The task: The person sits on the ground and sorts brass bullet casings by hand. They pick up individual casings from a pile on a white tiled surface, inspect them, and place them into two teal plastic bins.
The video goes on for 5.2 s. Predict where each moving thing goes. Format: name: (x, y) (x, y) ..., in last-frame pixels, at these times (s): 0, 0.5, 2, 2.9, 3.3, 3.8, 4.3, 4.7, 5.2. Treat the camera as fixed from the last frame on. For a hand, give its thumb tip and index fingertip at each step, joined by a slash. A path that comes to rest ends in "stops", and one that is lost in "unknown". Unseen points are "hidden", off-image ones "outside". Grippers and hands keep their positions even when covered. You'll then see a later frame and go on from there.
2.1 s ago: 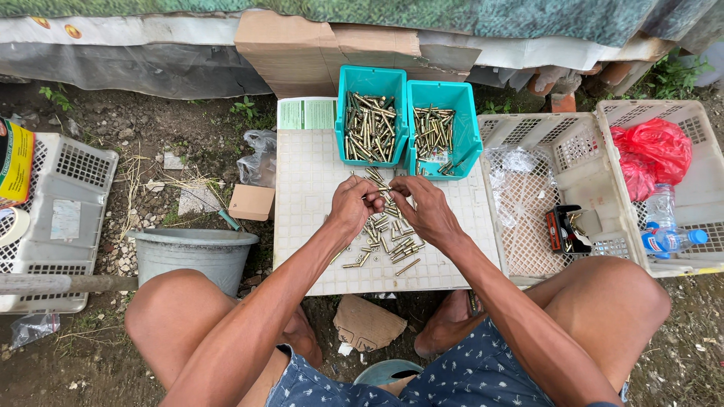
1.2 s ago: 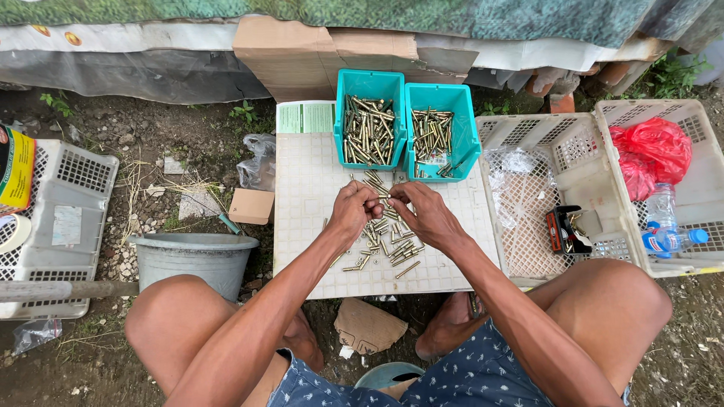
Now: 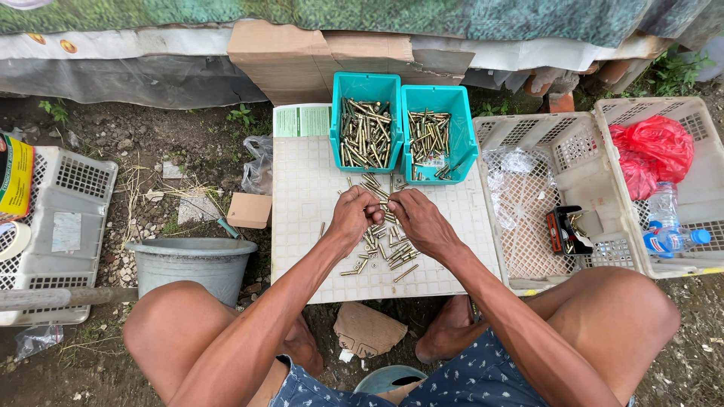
left hand: (378, 200)/(373, 199) (379, 201)/(375, 199) (370, 209)/(372, 217) (356, 208)/(356, 216) (359, 206)/(358, 213) (361, 216)/(358, 219) (342, 253)/(333, 244) (346, 254)/(339, 249) (350, 255)/(341, 251)
right hand: (391, 203)/(388, 200) (387, 213)/(388, 199) (401, 201)/(403, 207) (393, 195)/(397, 226) (396, 192)/(402, 219) (388, 204)/(382, 210) (391, 187)/(394, 182) (418, 227)/(415, 228) (409, 243)/(406, 239)

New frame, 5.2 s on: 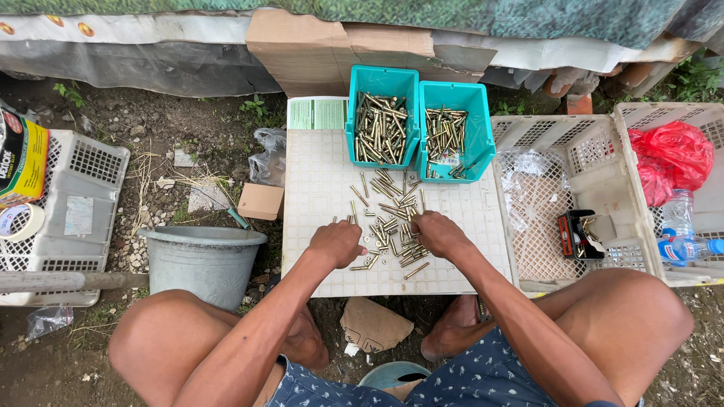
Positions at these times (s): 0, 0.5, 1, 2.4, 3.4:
thin brass bolt: hidden hidden (388, 232) (380, 209) (381, 207)
short brass sleeve: hidden (417, 227) (399, 228) (388, 207) (385, 202)
left hand: (362, 249)/(352, 245) (361, 250)/(353, 245) (382, 234)/(384, 238) (382, 231)/(383, 220) (383, 214)/(386, 211)
right hand: (420, 239)/(417, 235) (428, 241)/(421, 234) (406, 230)/(402, 225) (388, 217)/(389, 204) (398, 186)/(398, 178)

